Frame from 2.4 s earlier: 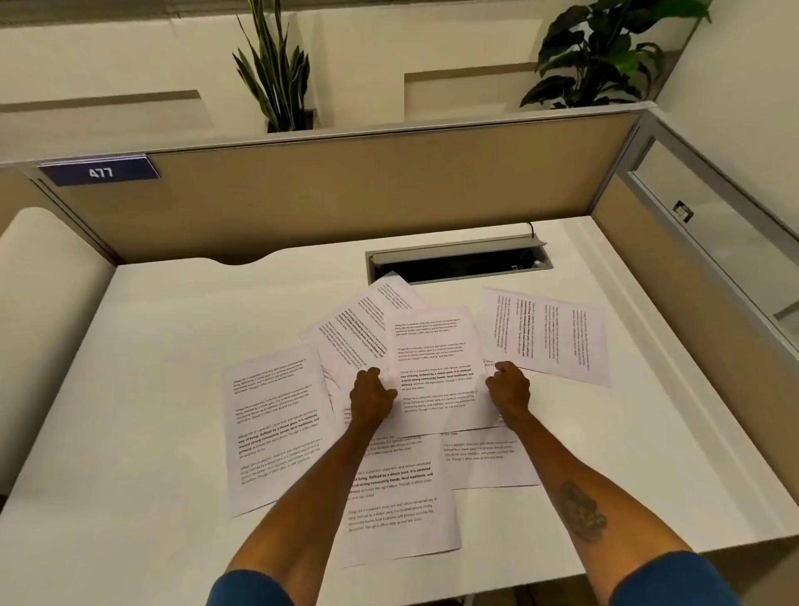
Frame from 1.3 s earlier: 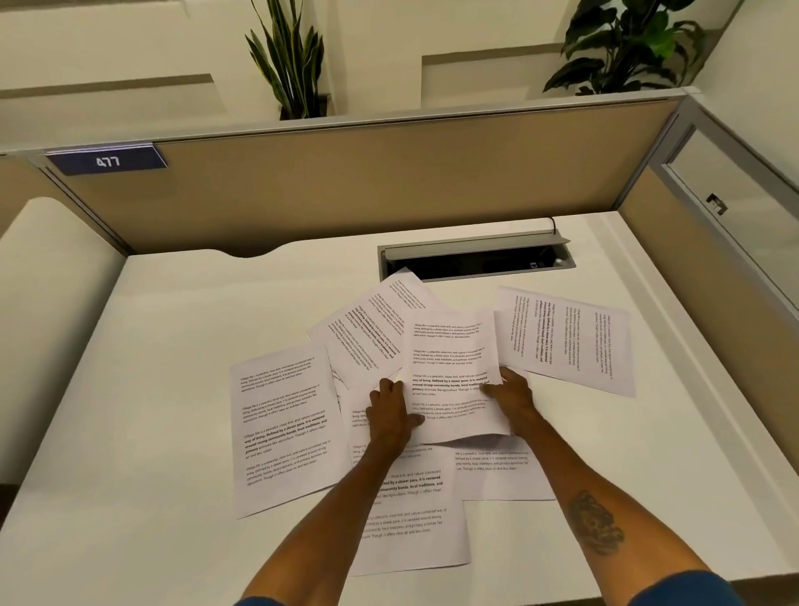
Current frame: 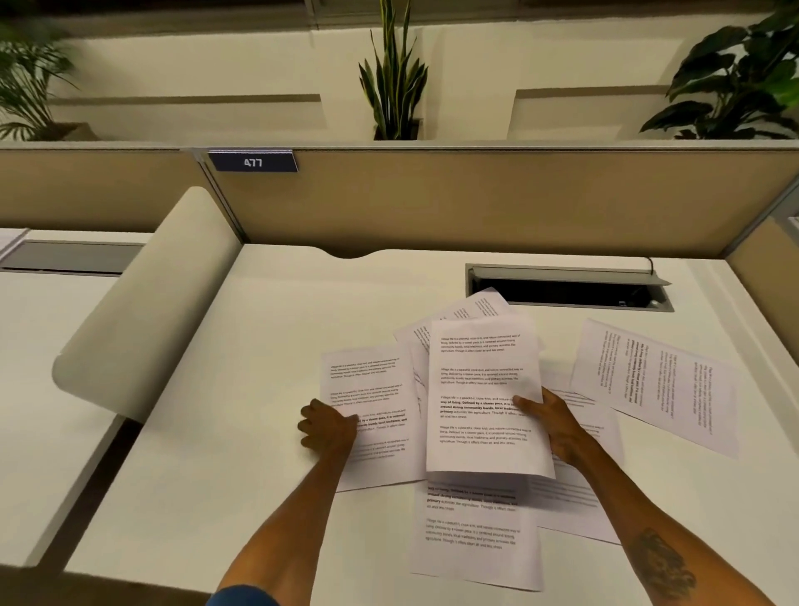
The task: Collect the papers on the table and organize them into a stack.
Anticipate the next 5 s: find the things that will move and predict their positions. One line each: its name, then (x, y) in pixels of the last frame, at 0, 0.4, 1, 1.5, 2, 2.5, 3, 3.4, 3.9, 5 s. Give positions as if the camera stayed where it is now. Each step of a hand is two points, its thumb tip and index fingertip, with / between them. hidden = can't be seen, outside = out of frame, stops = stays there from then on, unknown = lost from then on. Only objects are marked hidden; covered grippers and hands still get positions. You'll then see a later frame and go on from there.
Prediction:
printed paper stack: (487, 395) (476, 397) (469, 394) (459, 385) (452, 401) (417, 397) (403, 390) (402, 378) (426, 372) (533, 399)
printed paper sheet: (372, 415) (369, 417) (372, 401) (390, 402) hidden hidden hidden hidden hidden hidden
printed paper sheet: (478, 519) (478, 519) (478, 519) (478, 519) (478, 519) (478, 519) (481, 490) (513, 458) (527, 399) hidden
printed paper sheet: (449, 320) (449, 320) (449, 320) (449, 320) (449, 320) (449, 320) (449, 320) (449, 320) (449, 320) (472, 329)
left hand: (358, 420)/(322, 409) (355, 423)/(321, 415) (357, 402)/(354, 392) (400, 365)/(417, 372) (423, 393)/(422, 384) (390, 391)/(392, 385) (375, 385)/(379, 379) (374, 373)/(376, 368) (413, 364)/(414, 360) (452, 330)/(442, 311)
right hand: (511, 401)/(510, 389) (500, 402)/(500, 390) (492, 394)/(491, 385) (487, 386)/(485, 375) (480, 396)/(485, 383) (502, 454)/(540, 429) (502, 463)/(516, 452) (538, 425)/(539, 414) (556, 377)/(556, 368) (566, 387)/(572, 376)

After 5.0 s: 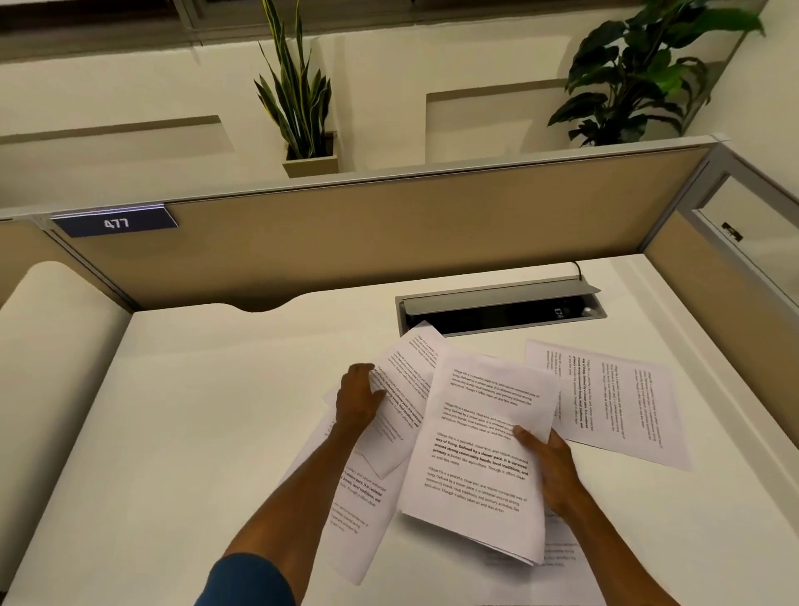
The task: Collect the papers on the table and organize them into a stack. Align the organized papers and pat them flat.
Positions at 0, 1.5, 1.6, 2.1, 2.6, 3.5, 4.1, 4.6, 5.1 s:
printed paper stack: (484, 452) (455, 459) (447, 464) (436, 489) (456, 490) (423, 473) (379, 452) (365, 469) (373, 448)
printed paper sheet: (402, 397) (343, 597) outside hidden hidden hidden hidden hidden hidden
printed paper sheet: (353, 500) (353, 500) (353, 500) (353, 500) (345, 481) (330, 464) hidden hidden hidden
left hand: (386, 390)/(372, 367) (373, 456)/(378, 450) (376, 468)/(385, 460) (374, 469)/(386, 466) (322, 478)/(292, 442) (343, 477)/(350, 459) (316, 448)/(334, 441) (330, 488)/(330, 458) (339, 471)/(339, 447)
right hand: (515, 434)/(520, 416) (491, 444)/(493, 423) (486, 445)/(487, 424) (478, 463)/(486, 433) (498, 468)/(497, 450) (458, 447)/(457, 427) (418, 427)/(427, 399) (397, 468)/(405, 437) (400, 444)/(408, 426)

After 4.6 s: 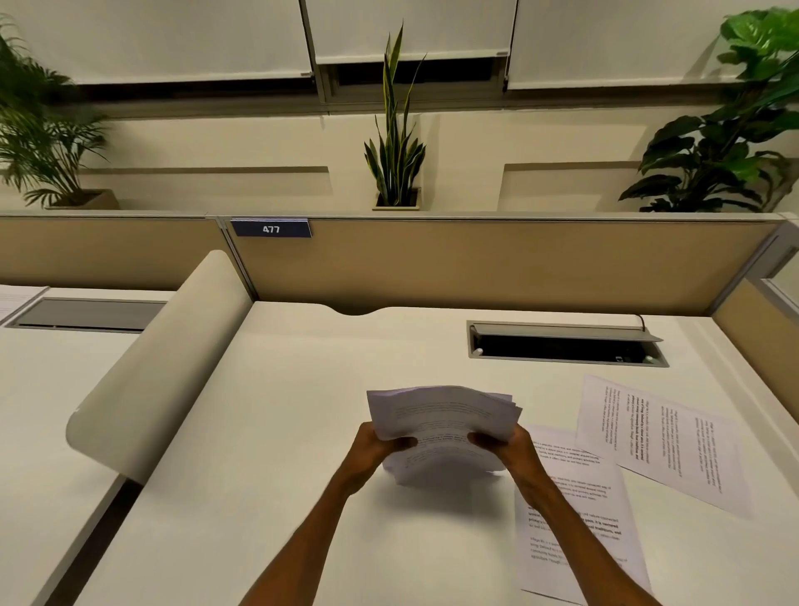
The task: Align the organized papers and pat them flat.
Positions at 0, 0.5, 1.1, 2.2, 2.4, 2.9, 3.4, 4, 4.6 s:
printed paper stack: (443, 431) (451, 416) (443, 417) (445, 407) (447, 402) (444, 405) (476, 416) (503, 430) (524, 427)
left hand: (413, 439)/(415, 418) (423, 427)/(424, 410) (418, 428)/(417, 412) (419, 417)/(421, 401) (421, 424)/(421, 406) (421, 419)/(421, 408) (449, 413)/(453, 414) (478, 425)/(478, 427) (501, 418)/(501, 421)
right hand: (469, 435)/(478, 412) (474, 417)/(482, 405) (482, 422)/(488, 405) (489, 417)/(489, 403) (487, 421)/(495, 402) (499, 426)/(489, 421) (538, 428)/(532, 419) (644, 470)/(666, 456) (699, 485)/(743, 504)

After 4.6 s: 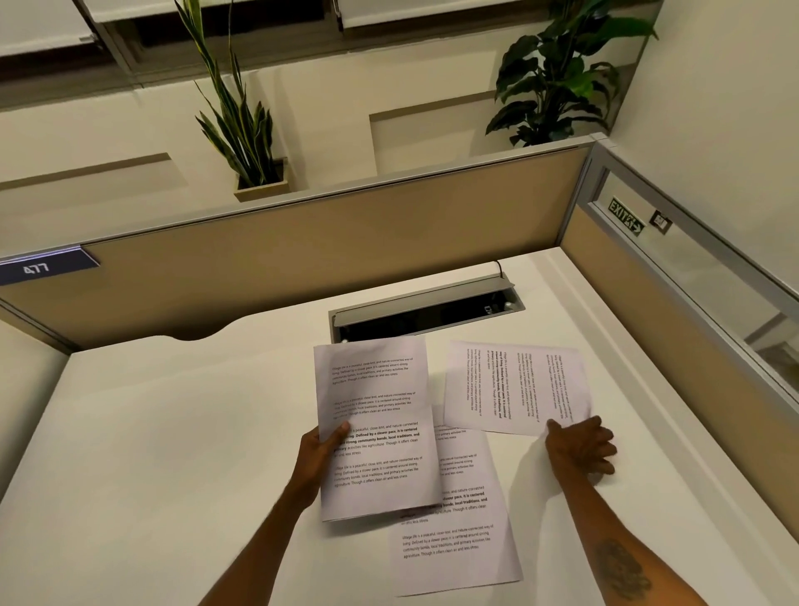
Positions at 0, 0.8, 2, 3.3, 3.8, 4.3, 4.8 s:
printed paper stack: (377, 427) (379, 432) (331, 477) (305, 503) (284, 481) (320, 468) (315, 457)
printed paper sheet: (517, 387) (509, 388) (331, 474) hidden hidden hidden hidden
printed paper sheet: (458, 506) (458, 506) (458, 506) (433, 493) (386, 463) hidden hidden
left hand: (349, 427)/(354, 427) (348, 432)/(355, 434) (287, 470)/(300, 468) (266, 500)/(274, 494) (255, 480)/(263, 472) (253, 461)/(286, 455) (271, 480)/(277, 463)
right hand: (549, 428)/(586, 433) (562, 417)/(572, 412) (385, 418)/(387, 407) (455, 490)/(471, 476) (410, 464)/(417, 446) (351, 453)/(362, 439) (343, 464)/(351, 438)

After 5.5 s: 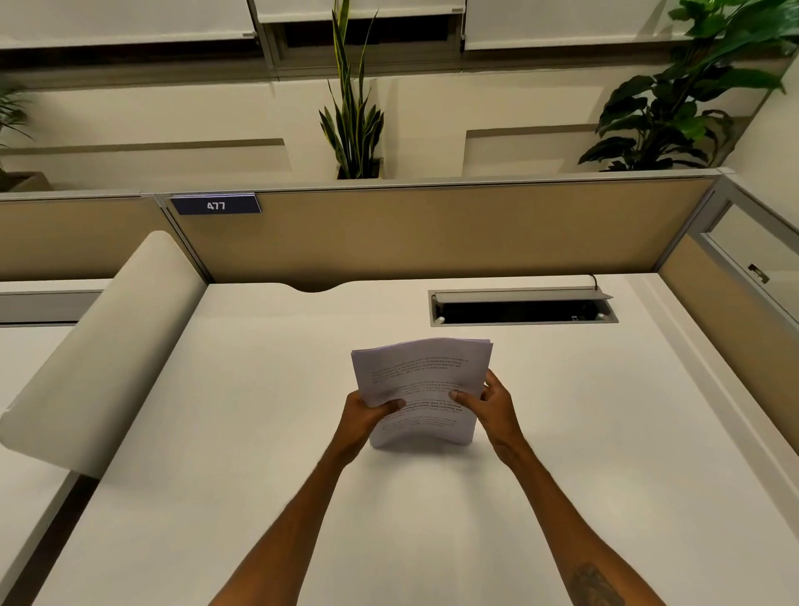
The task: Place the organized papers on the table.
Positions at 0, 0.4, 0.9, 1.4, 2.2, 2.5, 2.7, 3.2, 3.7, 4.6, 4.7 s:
printed paper stack: (422, 394) (425, 396) (393, 356) (425, 375) (436, 399) (439, 403) (442, 406) (438, 407) stops
left hand: (400, 403)/(398, 385) (399, 407)/(398, 390) (380, 384)/(377, 371) (370, 372)/(367, 355) (392, 417)/(389, 399) (392, 425)/(389, 407) (386, 421)/(388, 405) (390, 424)/(389, 402) (389, 414)/(387, 393) stops
right hand: (451, 394)/(458, 371) (451, 405)/(450, 392) (464, 408)/(463, 396) (468, 400)/(467, 383) (479, 416)/(480, 405) (483, 421)/(484, 407) (487, 417)/(491, 400) (483, 420)/(487, 400) (479, 411)/(479, 392) (484, 405)/(484, 388) (484, 411)/(485, 392)

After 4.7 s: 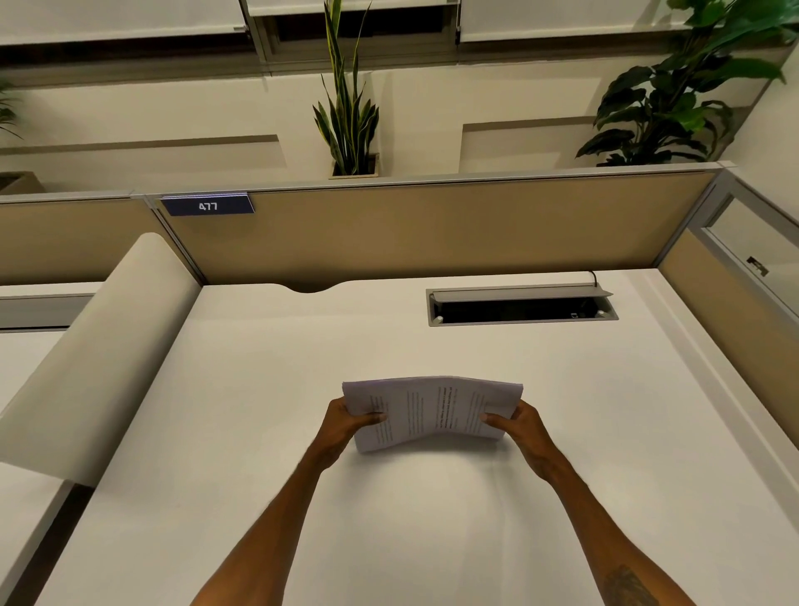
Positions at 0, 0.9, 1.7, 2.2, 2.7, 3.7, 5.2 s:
printed paper stack: (433, 409) (453, 381) (435, 382) (426, 397) (417, 421) (397, 359) (390, 319)
left hand: (383, 419)/(381, 399) (398, 389)/(405, 383) (402, 384)/(406, 378) (396, 414)/(397, 402) (396, 426)/(390, 416) (351, 360)/(349, 354) (355, 318)/(349, 325)
right hand: (484, 415)/(485, 394) (481, 413)/(479, 402) (463, 390)/(464, 375) (462, 416)/(459, 401) (452, 432)/(456, 421) (444, 364)/(440, 358) (422, 322)/(425, 320)

